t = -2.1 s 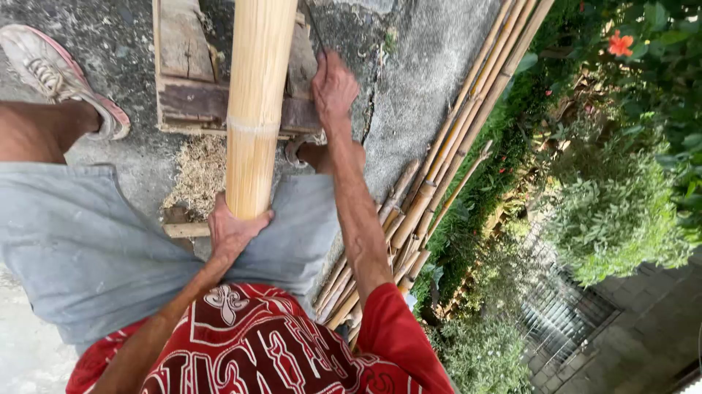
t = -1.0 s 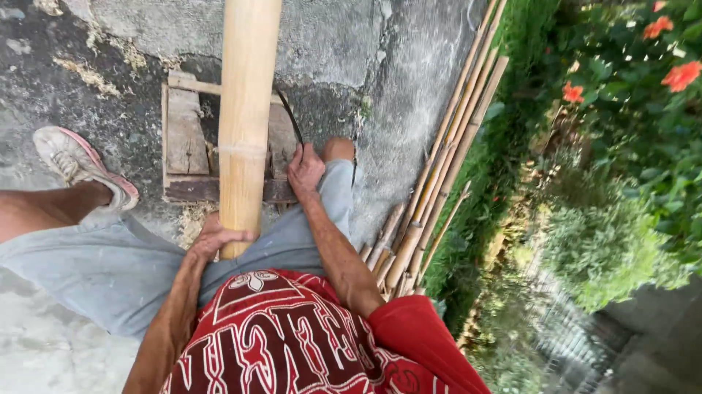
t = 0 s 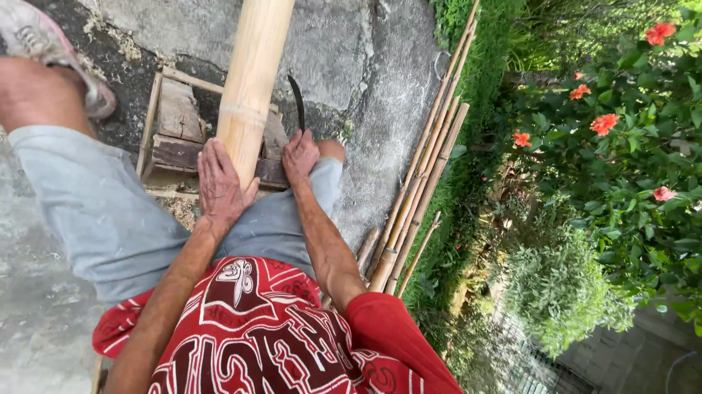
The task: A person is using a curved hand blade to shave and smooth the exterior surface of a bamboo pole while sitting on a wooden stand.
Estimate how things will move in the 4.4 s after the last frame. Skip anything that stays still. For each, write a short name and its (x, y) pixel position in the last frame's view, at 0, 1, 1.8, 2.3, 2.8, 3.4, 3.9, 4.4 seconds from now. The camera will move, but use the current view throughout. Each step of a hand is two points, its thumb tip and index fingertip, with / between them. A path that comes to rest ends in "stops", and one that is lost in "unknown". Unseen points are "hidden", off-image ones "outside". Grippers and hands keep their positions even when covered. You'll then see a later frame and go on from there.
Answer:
thick pale bamboo pole: (251, 88) (248, 114) stops
curved hand blade: (299, 106) (249, 109) (261, 52) (315, 2) (281, 14) (260, 78) (315, 3) hidden
left hand: (256, 180)/(216, 140) (208, 127)/(192, 97) (229, 47)/(222, 45) outside unknown
right hand: (297, 130)/(298, 139) (271, 120)/(278, 117) (274, 62)/(283, 65) outside (295, 24)/(299, 20) (278, 85)/(284, 81) (306, 2)/outside outside

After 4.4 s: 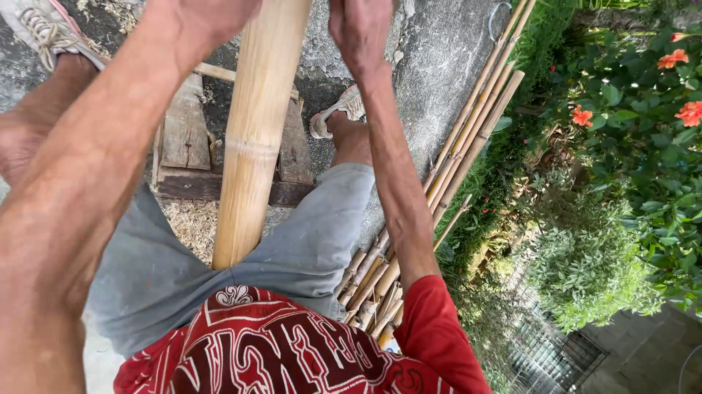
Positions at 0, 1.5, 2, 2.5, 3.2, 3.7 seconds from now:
curved hand blade: hidden (263, 87) outside (288, 17) (251, 172) (257, 92)
left hand: (263, 22)/(267, 16) (210, 89)/(219, 87) unknown
right hand: outside (282, 98)/(294, 103) outside (315, 27)/(321, 29) (274, 170)/(273, 164) (280, 101)/(286, 100)

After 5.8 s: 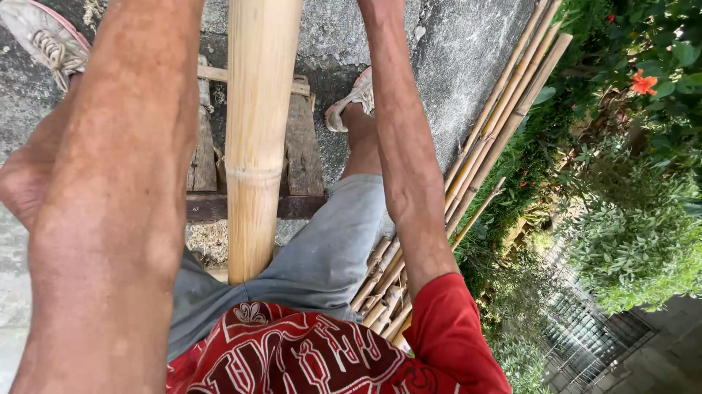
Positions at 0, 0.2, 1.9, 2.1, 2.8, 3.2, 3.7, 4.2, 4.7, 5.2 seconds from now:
thick pale bamboo pole: (258, 137) (258, 137) (258, 137) (258, 137) (258, 137) (258, 137) (258, 137) (243, 106) (249, 84) (250, 51)
curved hand blade: hidden (337, 26) (271, 126) (259, 150) (345, 9) (208, 202) (173, 242) (303, 152) (304, 156) (282, 153)

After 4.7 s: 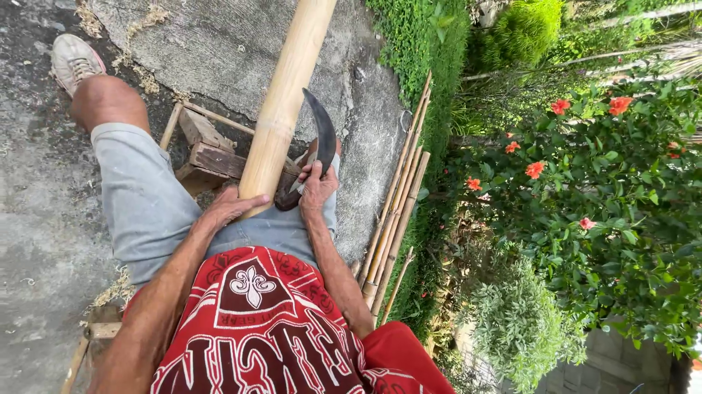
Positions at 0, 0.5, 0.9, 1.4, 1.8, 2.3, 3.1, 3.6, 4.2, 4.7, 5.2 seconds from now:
thick pale bamboo pole: (283, 104) (288, 87) (281, 86) (278, 99) (274, 95) (273, 101) (279, 106) (278, 110) (279, 114) (276, 116) (263, 128)
curved hand blade: (325, 131) (312, 126) (314, 126) (331, 126) (332, 121) (329, 121) (344, 75) (336, 113) (331, 110) (332, 108) (351, 104)
left hand: (265, 199)/(252, 200) (270, 199)/(255, 193) (267, 197)/(250, 190) (269, 195)/(251, 187) (270, 195)/(235, 184) (275, 196)/(237, 182) (276, 201)/(239, 185) (275, 200)/(240, 185) (278, 202)/(241, 185) (281, 189)/(254, 149) (283, 154)/(254, 131)
right hand: (319, 160)/(312, 165) (310, 156)/(305, 160) (309, 153)/(303, 159) (320, 151)/(313, 154) (320, 148)/(314, 152) (317, 148)/(313, 151) (340, 100)/(333, 106) (329, 138)/(325, 137) (326, 133)/(322, 134) (323, 133)/(317, 137) (339, 131)/(333, 135)

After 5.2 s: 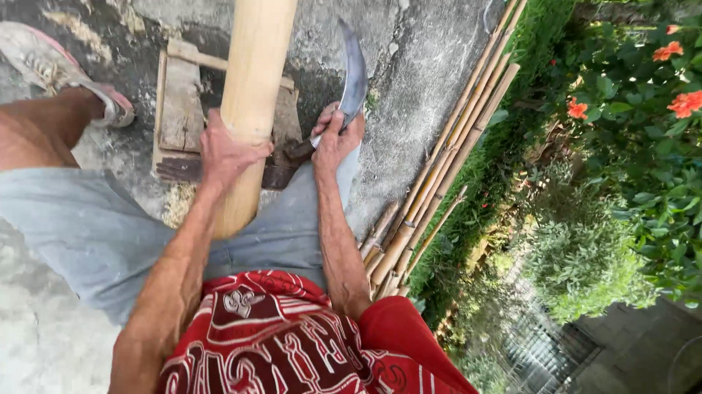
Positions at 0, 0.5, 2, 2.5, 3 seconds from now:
thick pale bamboo pole: (250, 104) (245, 118) (250, 136) stops
curved hand blade: (354, 74) (316, 61) (273, 47) (258, 87) (297, 34)
right hand: (338, 115)/(331, 120) (328, 95)/(326, 95) (289, 60)/(290, 56) (285, 91)/(286, 87) (304, 47)/(305, 39)

